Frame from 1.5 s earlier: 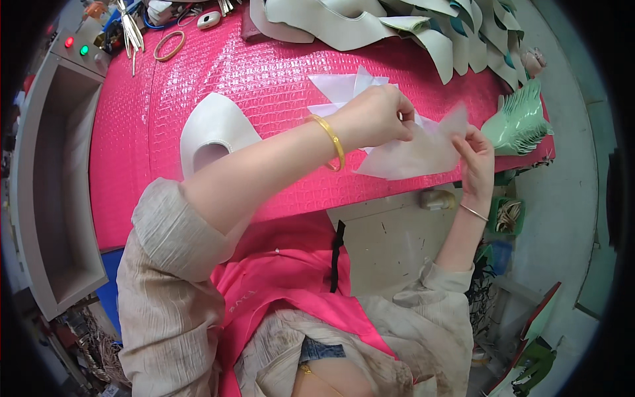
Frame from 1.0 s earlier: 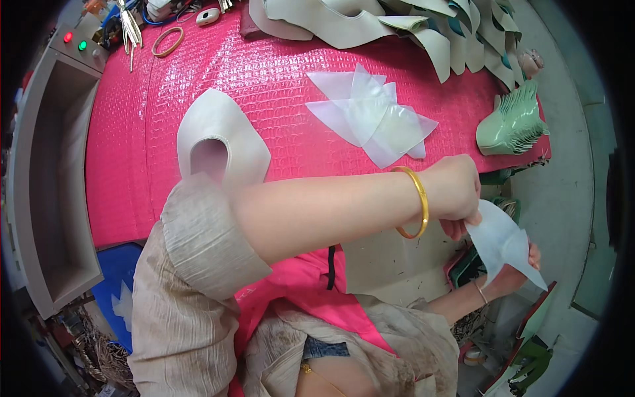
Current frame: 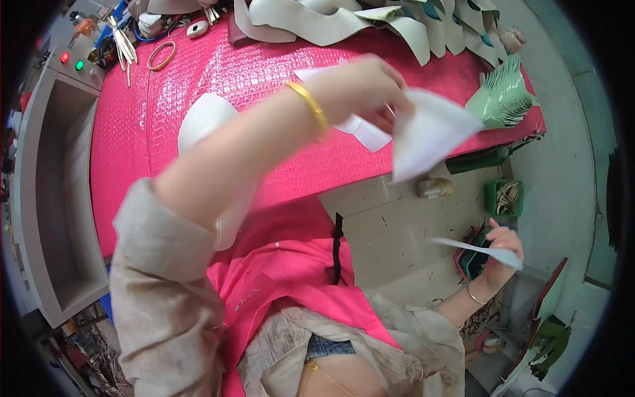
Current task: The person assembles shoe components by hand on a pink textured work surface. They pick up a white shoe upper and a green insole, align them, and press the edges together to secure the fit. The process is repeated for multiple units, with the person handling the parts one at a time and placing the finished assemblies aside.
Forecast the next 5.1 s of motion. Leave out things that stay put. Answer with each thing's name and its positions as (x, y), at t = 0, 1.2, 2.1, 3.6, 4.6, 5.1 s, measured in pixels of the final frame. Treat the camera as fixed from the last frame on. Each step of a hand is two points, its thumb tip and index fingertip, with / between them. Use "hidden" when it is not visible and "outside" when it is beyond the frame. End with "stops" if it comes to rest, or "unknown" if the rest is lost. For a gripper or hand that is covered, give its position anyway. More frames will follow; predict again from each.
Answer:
white shoe upper: (208, 119) (199, 183) (203, 193) (154, 179) (130, 148) (109, 183)
translucent triangular toe sheet: (481, 251) (235, 137) (203, 168) (152, 146) (131, 124) hidden
long white heel reinforcement sheet: hidden hidden hidden (75, 173) (67, 166) (59, 200)
left hand: (416, 107)/(410, 109) (196, 188)/(172, 166) (184, 172)/(183, 179) (80, 172)/(74, 162) (68, 171)/(61, 165) (47, 199)/(40, 184)
right hand: (498, 250)/(497, 245) (227, 137)/(216, 151) (212, 151)/(223, 148) (170, 145)/(150, 145) (152, 142)/(139, 134) (93, 190)/(77, 152)

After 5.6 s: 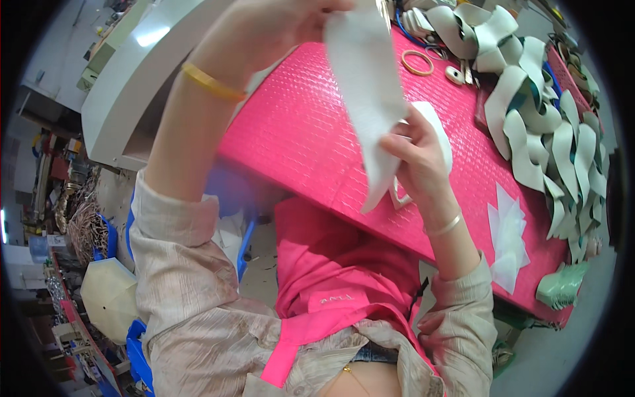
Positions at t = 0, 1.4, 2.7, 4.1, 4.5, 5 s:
white shoe upper: (435, 134) (451, 101) (451, 109) (425, 167) (434, 179) (457, 174)
long white heel reinforcement sheet: (367, 89) (473, 131) (462, 144) (425, 201) (422, 207) (441, 203)
left hand: outside (464, 129)/(462, 153) (445, 149)/(455, 140) (402, 223)/(405, 218) (399, 231)/(406, 219) (428, 193)/(430, 195)
right hand: (380, 136)/(376, 99) (469, 143)/(491, 116) (489, 139)/(463, 142) (454, 154)/(476, 142) (452, 162)/(449, 156) (487, 146)/(476, 147)

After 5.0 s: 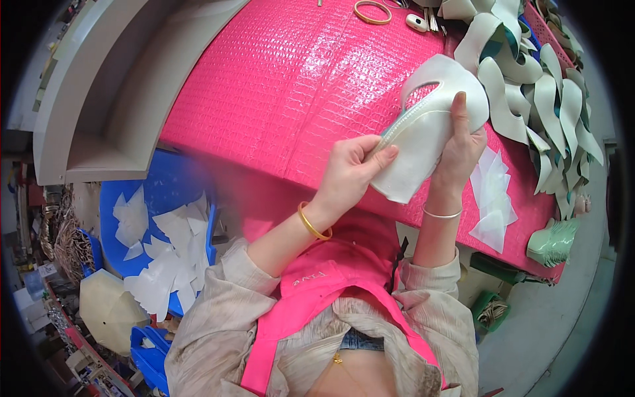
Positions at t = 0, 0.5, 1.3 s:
white shoe upper: (429, 124) (427, 124) (391, 94)
long white heel reinforcement sheet: (412, 159) (408, 160) (388, 111)
left hand: (394, 149)/(398, 151) (399, 138)/(396, 145) (346, 50)/(378, 63)
right hand: (462, 91)/(448, 92) (456, 96)/(443, 97) (408, 133)/(395, 128)

